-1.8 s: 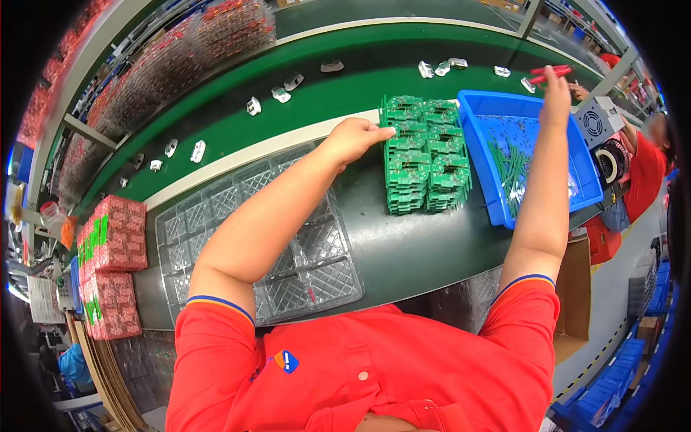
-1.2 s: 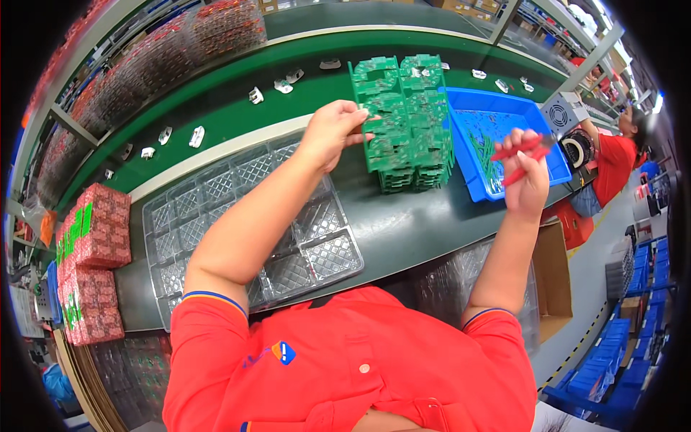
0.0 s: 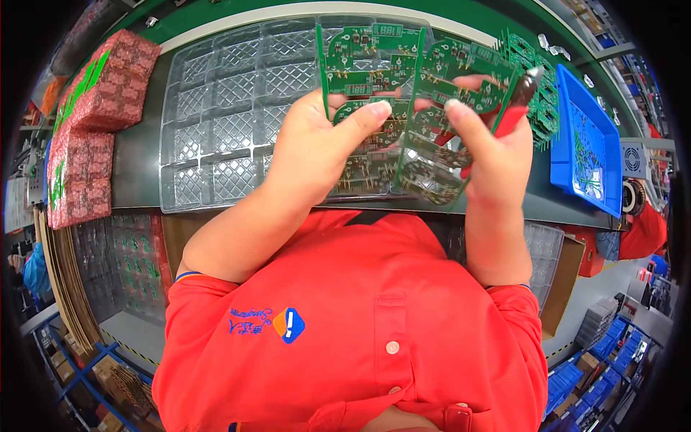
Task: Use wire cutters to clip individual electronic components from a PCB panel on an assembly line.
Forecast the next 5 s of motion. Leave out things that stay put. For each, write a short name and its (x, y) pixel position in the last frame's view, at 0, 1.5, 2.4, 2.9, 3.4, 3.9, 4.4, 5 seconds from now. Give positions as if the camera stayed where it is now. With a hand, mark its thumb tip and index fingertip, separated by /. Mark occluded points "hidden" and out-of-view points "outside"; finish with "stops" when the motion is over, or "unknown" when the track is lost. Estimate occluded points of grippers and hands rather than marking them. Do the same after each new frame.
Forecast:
red-handled wire cutters: (513, 110) (442, 151) (439, 148) (438, 141) (608, 217) (448, 174) (364, 152) (310, 66)
green PCB panel: (369, 103) (389, 132) (379, 75) (346, 17) (342, 85) (364, 188) (275, 167) (280, 123)
green PCB half-panel: (451, 119) (418, 121) stops
left hand: (386, 107)/(397, 90) (372, 129)/(402, 109) (339, 70)/(362, 37) (362, 87)/(381, 61) (260, 117)/(262, 83) (349, 160)/(339, 77) (288, 166)/(278, 72) (199, 58)/(202, 53)
right hand: (454, 103)/(462, 76) (438, 187)/(457, 112) (437, 185)/(450, 114) (444, 177)/(448, 111) (598, 223)/(621, 217) (461, 219)/(435, 139) (364, 184)/(337, 123) (324, 85)/(307, 54)

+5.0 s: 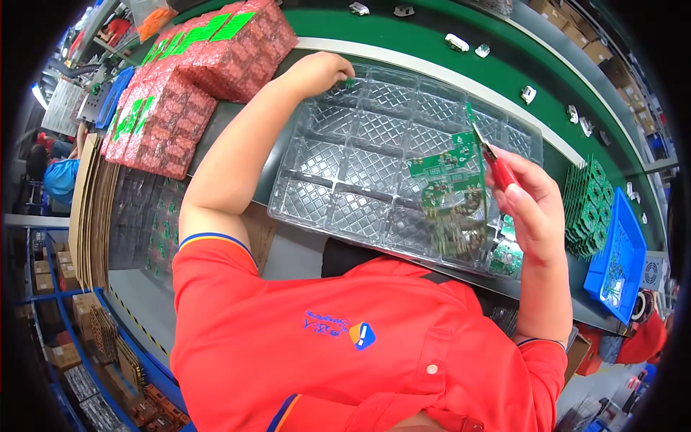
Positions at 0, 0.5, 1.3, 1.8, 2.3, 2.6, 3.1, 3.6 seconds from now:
red-handled wire cutters: (497, 167) (478, 149) (473, 217) (461, 229) (467, 226) (454, 223) (486, 213) (497, 197)
green PCB panel: (456, 197) (451, 133) (443, 248) (416, 229) (428, 239) (416, 238) (448, 214) (468, 167)
small green circuit board: hidden (398, 96) (333, 134) stops
small green circuit board: hidden hidden (425, 184) (368, 180) (331, 178) stops
small green circuit board: hidden hidden hidden hidden hidden hidden (409, 84) (387, 100)
left hand: (345, 75)/(347, 71) (400, 95)/(390, 97) (416, 166)/(420, 171) (367, 172)/(371, 166) (307, 198)/(306, 195) (393, 216)/(392, 213) (412, 78)/(413, 73) (461, 166)/(455, 160)
right hand: (509, 192)/(490, 151) (482, 168)/(480, 123) (495, 233)/(453, 208) (455, 247)/(450, 206) (465, 245)/(458, 204) (447, 239)/(444, 202) (496, 237)/(481, 197) (491, 212)/(498, 176)

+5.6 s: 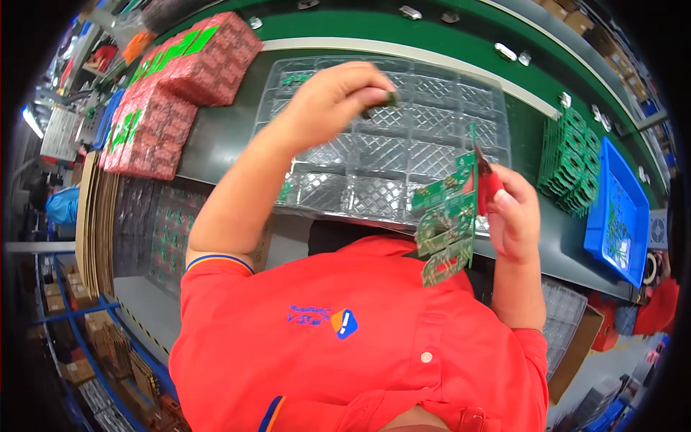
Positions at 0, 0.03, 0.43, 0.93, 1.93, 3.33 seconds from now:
red-handled wire cutters: (486, 186) (487, 182) (460, 172) (485, 168) (496, 170) (475, 178)
green PCB half-panel: (447, 219) (446, 213) (409, 192) (435, 195) (472, 176) (443, 184)
small green circuit board: (380, 104) (359, 103) (342, 123) (327, 142) (327, 142) hidden
left hand: (391, 111)/(395, 115) (363, 105)/(369, 106) (378, 136)/(384, 138) (330, 183)/(325, 179) (417, 91)/(418, 87) (384, 145)/(385, 139)
right hand: (499, 196)/(470, 170) (498, 194)/(474, 166) (455, 184)/(448, 147) (477, 179)/(475, 146) (497, 185)/(496, 157) (480, 190)/(473, 166)

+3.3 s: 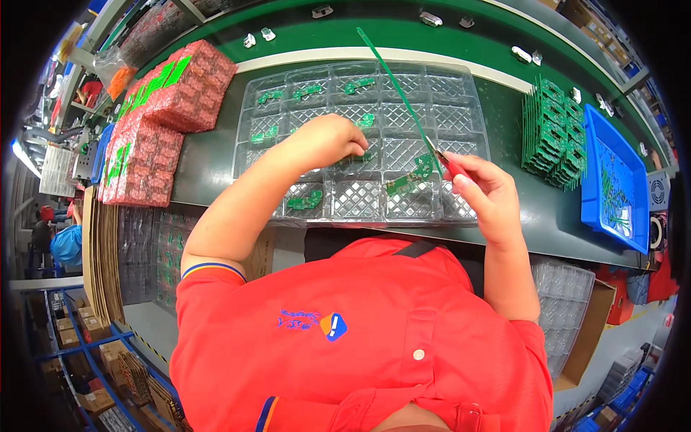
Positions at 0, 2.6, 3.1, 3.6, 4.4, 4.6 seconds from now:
red-handled wire cutters: (450, 167) (541, 200) (546, 213) (550, 211) hidden hidden
green PCB panel: (559, 130) (559, 130) (559, 130) (551, 122) (486, 168) (453, 152)
left hand: (362, 148)/(363, 141) outside/(362, 397) (533, 77)/(527, 76) (558, 93)/(548, 79) (489, 145)/(483, 95) (417, 119)/(381, 52)
right hand: (457, 179)/(447, 155) (534, 205)/(547, 192) (541, 215)/(556, 202) (543, 215)/(558, 202) (528, 166)/(522, 125) (497, 139)/(490, 109)

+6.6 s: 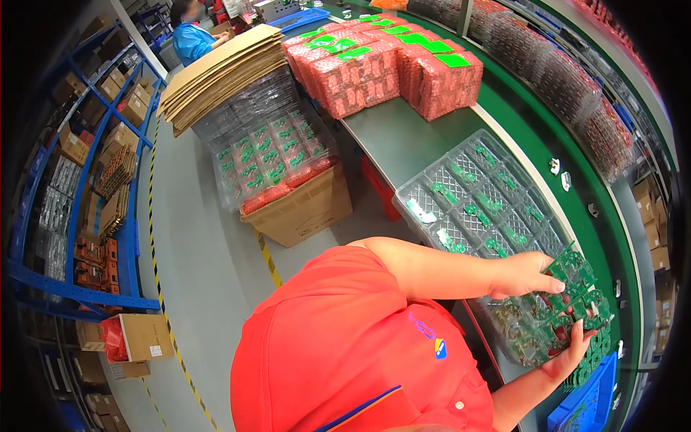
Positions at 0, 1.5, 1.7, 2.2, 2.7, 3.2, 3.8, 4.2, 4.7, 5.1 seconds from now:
red-handled wire cutters: hidden (528, 347) (528, 347) (517, 344) (552, 344) (552, 344) (552, 344) (543, 343) (587, 396) (569, 364)
green PCB panel: (545, 308) (537, 278) (538, 281) (532, 282) (530, 288) (536, 308) (533, 311) (540, 297) (535, 286) (516, 255)
left hand: (559, 292)/(566, 289) (535, 254)/(542, 259) (537, 258)/(544, 262) (531, 262)/(537, 268) (540, 270)/(547, 268) (545, 302)/(555, 296) (545, 308)/(552, 304) (547, 294)/(557, 286) (541, 255)/(547, 246) (514, 230)/(522, 231)
right hand: (579, 322)/(582, 310) (523, 358)/(548, 338) (521, 357)/(546, 338) (512, 358)/(531, 338) (546, 357)/(556, 336) unknown

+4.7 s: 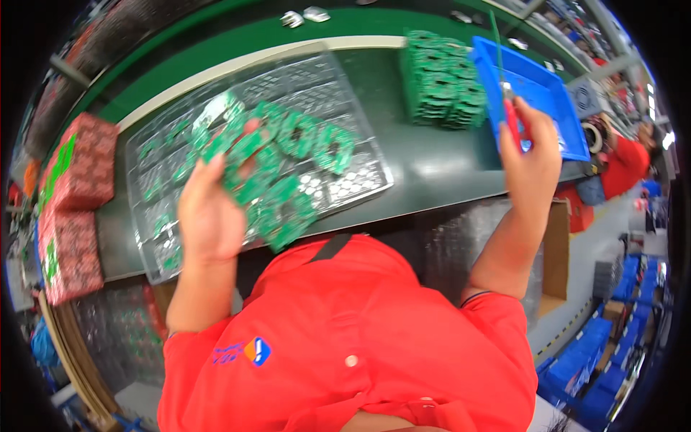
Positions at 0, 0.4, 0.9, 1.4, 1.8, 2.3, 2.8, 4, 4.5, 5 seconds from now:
red-handled wire cutters: (514, 117) (445, 121) (357, 120) (474, 186) (476, 175) (433, 170) (382, 186) (405, 123) (390, 121) (387, 166)
green PCB panel: (257, 178) (230, 174) (233, 177) (233, 156) (291, 146) (288, 207) (319, 197) (369, 116) (349, 167) (351, 191)
green PCB half-panel: (302, 136) (302, 136) (304, 133) (417, 161) (406, 162) stops
small green circuit board: hidden hidden hidden hidden hidden hidden hidden (300, 96) (290, 102) (281, 108)
left hand: (219, 157)/(230, 126) (204, 164)/(217, 144) (211, 188)/(229, 152) (221, 192)/(222, 133) (263, 192)/(250, 135) (282, 195)/(233, 80) (322, 188)/(315, 87) (305, 77)/(301, 83) (339, 135)/(342, 130) (293, 134)/(296, 130)
right hand: (507, 127)/(517, 100) (444, 129)/(442, 107) (353, 132)/(351, 112) (455, 192)/(462, 175) (470, 179)/(473, 162) (434, 196)/(416, 138) (383, 206)/(365, 163) (407, 136)/(408, 96) (394, 143)/(387, 110) (399, 178)/(380, 159)

